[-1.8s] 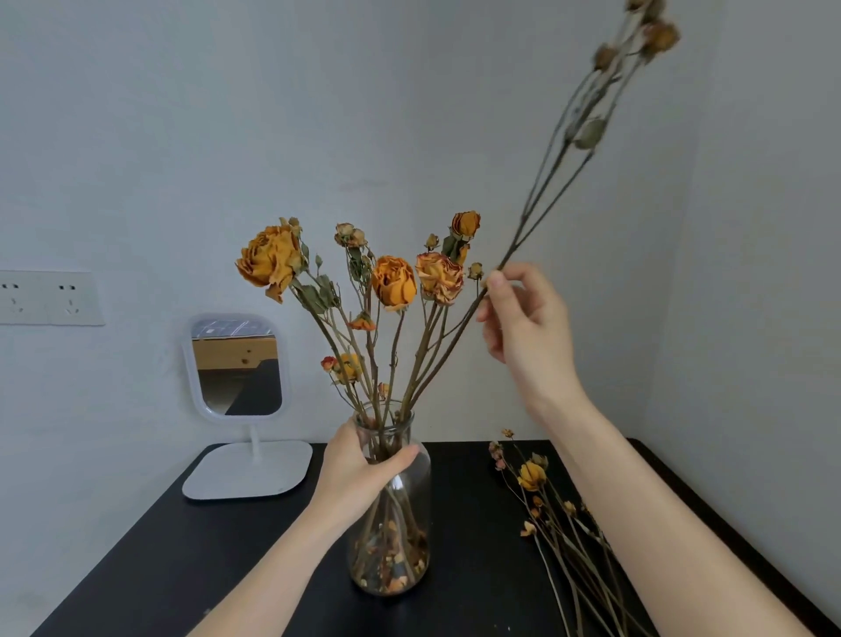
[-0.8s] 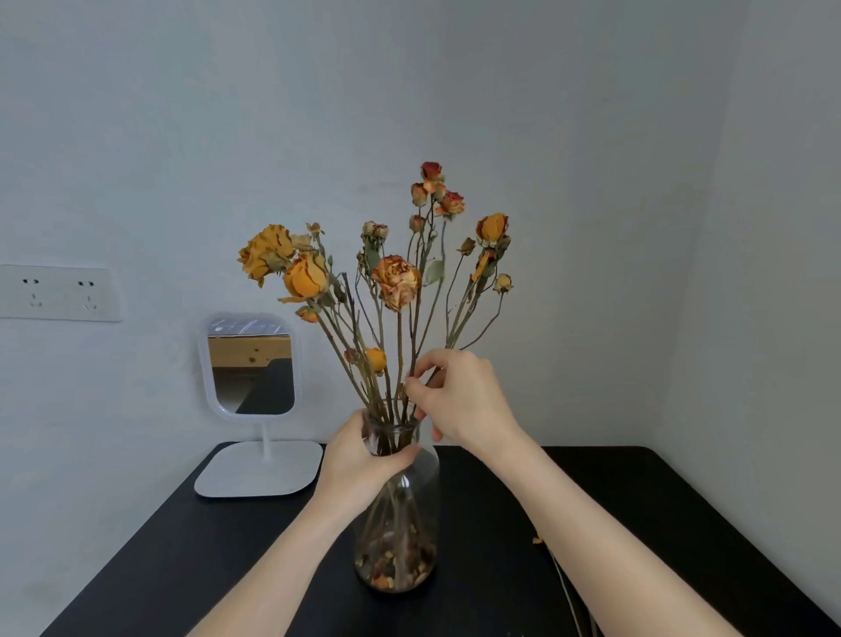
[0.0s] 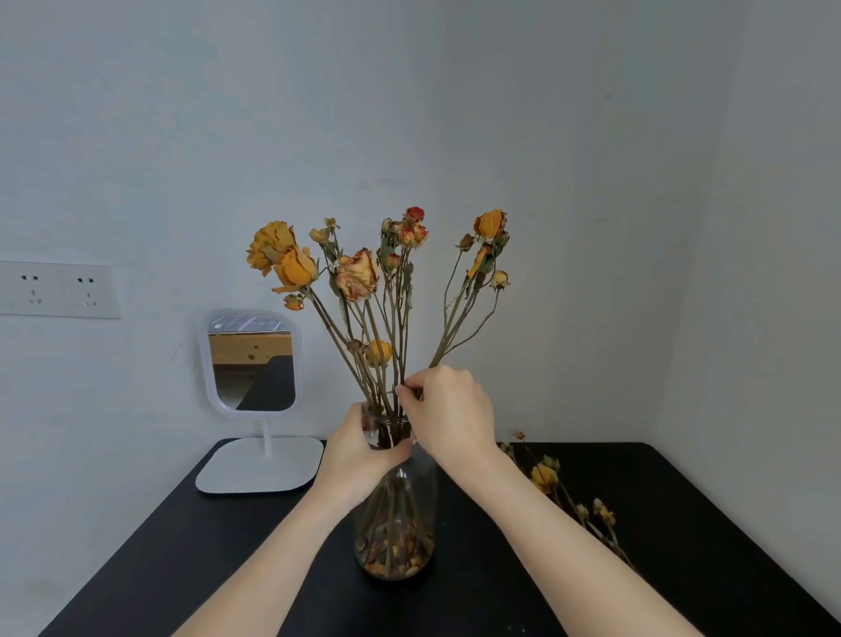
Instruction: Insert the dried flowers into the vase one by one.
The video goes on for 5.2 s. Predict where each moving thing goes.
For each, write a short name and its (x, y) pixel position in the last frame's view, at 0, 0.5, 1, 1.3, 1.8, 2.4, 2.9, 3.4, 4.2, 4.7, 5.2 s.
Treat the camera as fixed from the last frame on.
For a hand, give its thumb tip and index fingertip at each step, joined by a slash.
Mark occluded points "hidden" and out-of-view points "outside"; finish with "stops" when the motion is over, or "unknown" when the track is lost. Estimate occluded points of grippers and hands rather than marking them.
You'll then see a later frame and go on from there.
large yellow dried rose: (576, 532) (576, 532) (576, 532) (576, 532) (614, 588) (596, 583) (582, 576) (589, 585) (565, 584) (545, 569) (456, 411)
dried dark red rosebud stem: hidden hidden hidden (589, 561) (607, 578) (611, 552) (612, 553) (609, 557) (620, 548) (649, 550) (603, 466)
left hand: (418, 441)/(396, 408) (414, 440)/(376, 402) (528, 552)/(523, 546) (549, 538)/(547, 547) (577, 548)/(570, 559) (576, 534)/(566, 548) (572, 529)/(560, 545) (575, 536)/(573, 556) (552, 534)/(559, 556) (537, 528)/(549, 541) (451, 420)/(461, 421)
right hand: (399, 378)/(397, 378) (402, 383)/(406, 366) (587, 480)/(588, 483) (609, 536)/(611, 539) (591, 568)/(602, 576) (606, 523)/(608, 542) (606, 535)/(617, 560) (592, 546)/(596, 562) (607, 538)/(610, 554) (621, 516)/(625, 530) (576, 425)/(575, 438)

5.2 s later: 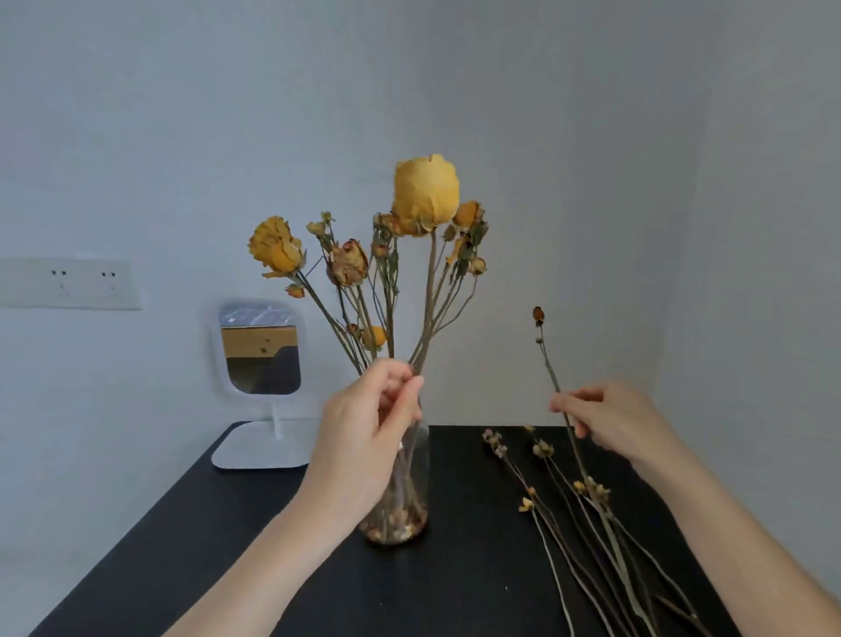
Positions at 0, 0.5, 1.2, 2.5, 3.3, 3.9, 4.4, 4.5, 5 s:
clear glass vase: (402, 483) (402, 483) (402, 483) (402, 483) (402, 483) (402, 483) (389, 473) stops
large yellow dried rose: (417, 368) (319, 256) (370, 286) (383, 329) (394, 359) (378, 372) stops
dried dark red rosebud stem: (572, 433) (516, 426) (511, 429) (500, 438) (500, 440) (505, 443) (537, 315) (537, 308) (491, 286)
left hand: (425, 385)/(431, 384) (332, 283)/(341, 285) (370, 293)/(373, 291) (388, 317)/(387, 337) (403, 325)/(397, 328) (396, 413)/(364, 405) (412, 404)/(387, 389) (409, 407)/(391, 389) (410, 415)/(390, 378)
right hand: (549, 397)/(548, 409) (496, 395)/(493, 410) (492, 403)/(490, 412) (482, 412)/(478, 423) (481, 415)/(477, 426) (485, 396)/(480, 403) (539, 303)/(520, 305) (539, 297)/(520, 298) (486, 282)/(468, 288)

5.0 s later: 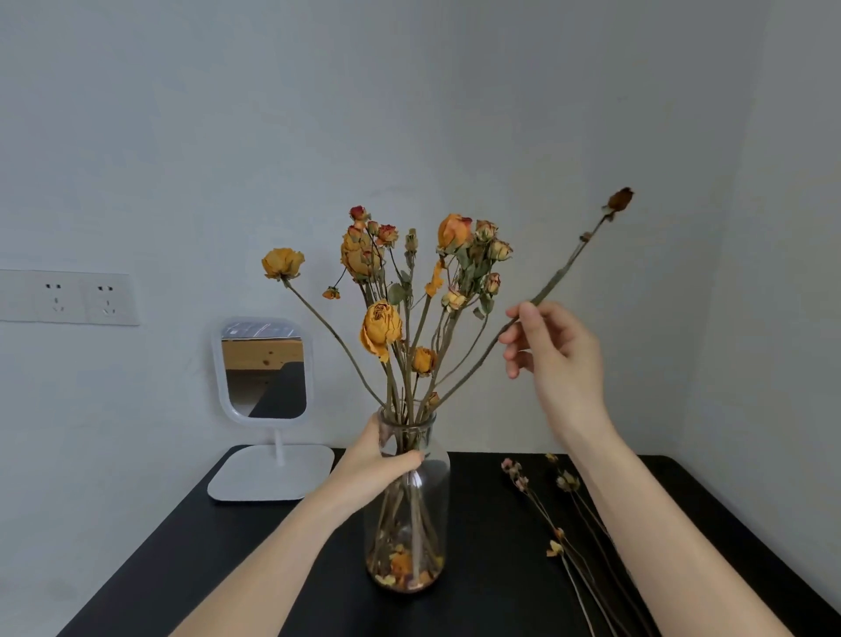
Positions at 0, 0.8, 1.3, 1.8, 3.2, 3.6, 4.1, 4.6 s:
dried dark red rosebud stem: (526, 311) (437, 344) (417, 384) (405, 424) (415, 429) stops
short dried stem with small yellow bud: (577, 591) (577, 591) (577, 591) hidden (565, 629) (515, 627) (520, 605) (486, 485)
thin forked stem with orange bud: hidden hidden hidden hidden (635, 590) (635, 590) (641, 592) (628, 534)
left hand: (432, 453)/(408, 409) (429, 444)/(404, 412) (434, 443)/(402, 411) (427, 450)/(409, 418) (575, 598)/(560, 596) (535, 609)/(522, 612) (535, 575)/(523, 590) (507, 506)/(499, 519)
right hand: (523, 307)/(503, 315) (424, 337)/(431, 348) (411, 355)/(416, 362) (399, 395)/(402, 402) (592, 584)/(598, 591) (598, 599)/(608, 616) (609, 545)/(625, 569) (596, 464)/(601, 466)

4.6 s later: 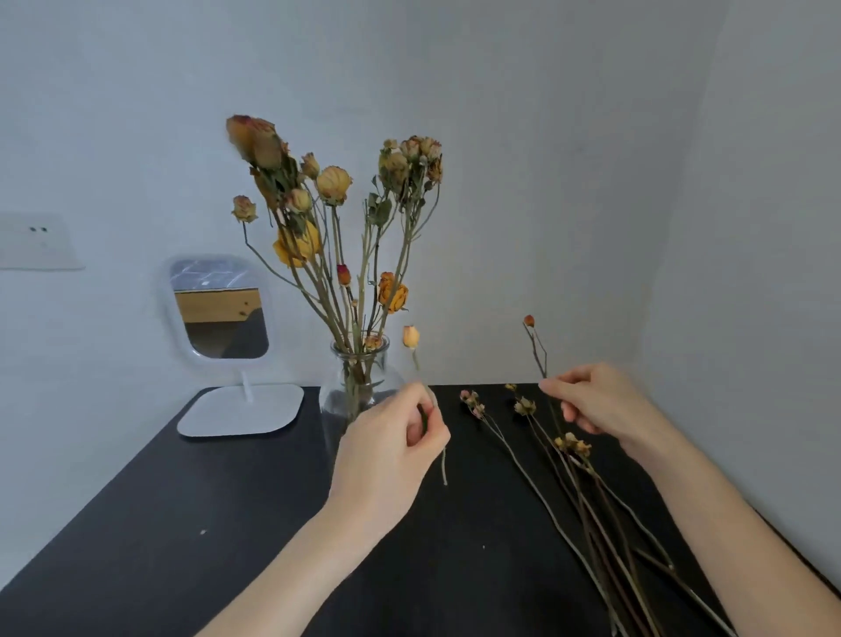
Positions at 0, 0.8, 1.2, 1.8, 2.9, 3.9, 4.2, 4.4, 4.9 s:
clear glass vase: (350, 407) (350, 407) (350, 407) (350, 407) (358, 431) stops
short dried stem with small yellow bud: (428, 401) (334, 318) (350, 351) (361, 375) (346, 375) stops
thin forked stem with orange bud: (562, 440) (522, 433) (514, 431) (502, 427) (517, 233) (375, 345) (372, 347) stops
left hand: (444, 417)/(436, 428) (342, 306)/(342, 314) (360, 316)/(357, 335) (372, 342)/(366, 335) (379, 370)/(357, 341) (381, 376)/(355, 345) (382, 373)/(356, 344) (374, 380)/(334, 352) (502, 507)/(497, 510)
right hand: (538, 381)/(542, 382) (495, 370)/(501, 374) (488, 371)/(491, 377) (481, 362)/(482, 368) (543, 211)/(534, 214) (371, 326)/(373, 324) (367, 334)/(368, 331) (390, 347)/(391, 341) (562, 449)/(560, 456)

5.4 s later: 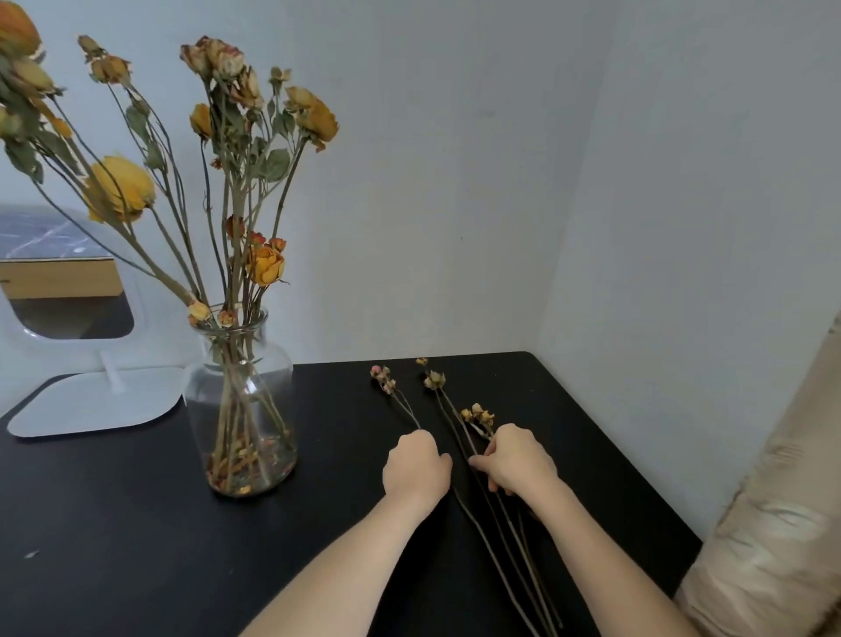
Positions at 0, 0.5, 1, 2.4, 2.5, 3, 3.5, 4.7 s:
dried spray with pink buds: (455, 491) (405, 484) (393, 478) outside outside outside (110, 36) (222, 227)
long-stemmed pale dried rose: (497, 499) (507, 480) (499, 470) (413, 390) (410, 387) (407, 389) (405, 396) (405, 401)
left hand: (445, 451)/(436, 463) (412, 433)/(409, 454) (399, 436)/(401, 458) outside outside outside/(39, 13) (120, 108)/(131, 122) (215, 180)/(213, 215)
right hand: (471, 457)/(482, 467) (483, 436)/(486, 444) (473, 438)/(483, 437) (396, 340)/(402, 353) (392, 342)/(399, 353) (392, 350)/(398, 360) (389, 356)/(396, 364) (388, 360)/(395, 371)

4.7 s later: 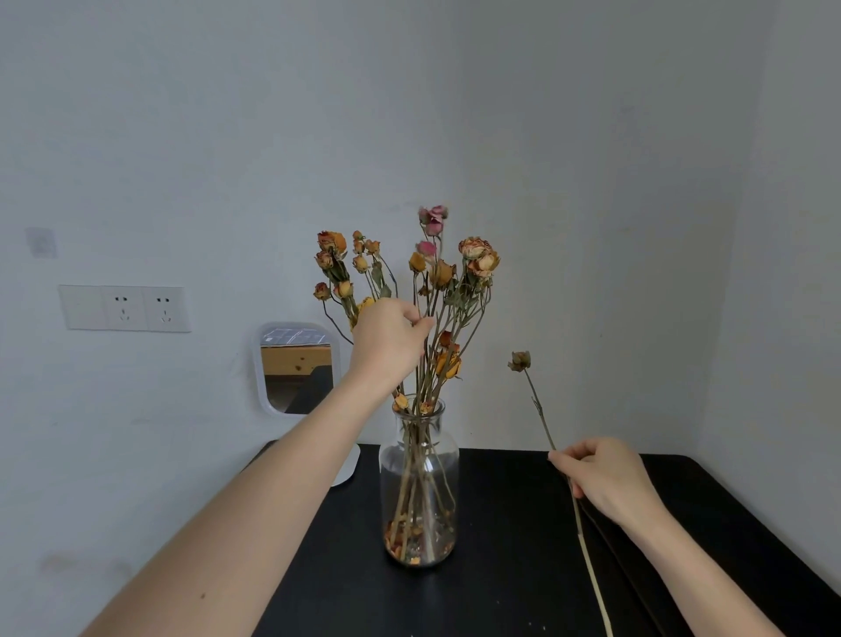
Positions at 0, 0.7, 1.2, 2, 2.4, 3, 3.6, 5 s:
dried spray with pink buds: (427, 341) (368, 338) stops
long-stemmed pale dried rose: (573, 493) (576, 401) (639, 302) (587, 273) (476, 292) (446, 362) (438, 355) (421, 341)
left hand: (427, 311)/(424, 335) (418, 442)/(392, 439) (444, 426)/(411, 408) (426, 437)/(406, 402) (429, 437)/(406, 400) (429, 436)/(404, 401) (429, 435)/(403, 400) (428, 437)/(408, 407)
right hand: (546, 452)/(553, 464) (583, 356)/(576, 362) (623, 304)/(608, 311) (557, 293)/(546, 305) (460, 294)/(460, 312) (424, 365)/(432, 376) (426, 335)/(433, 352) (415, 330)/(416, 328)

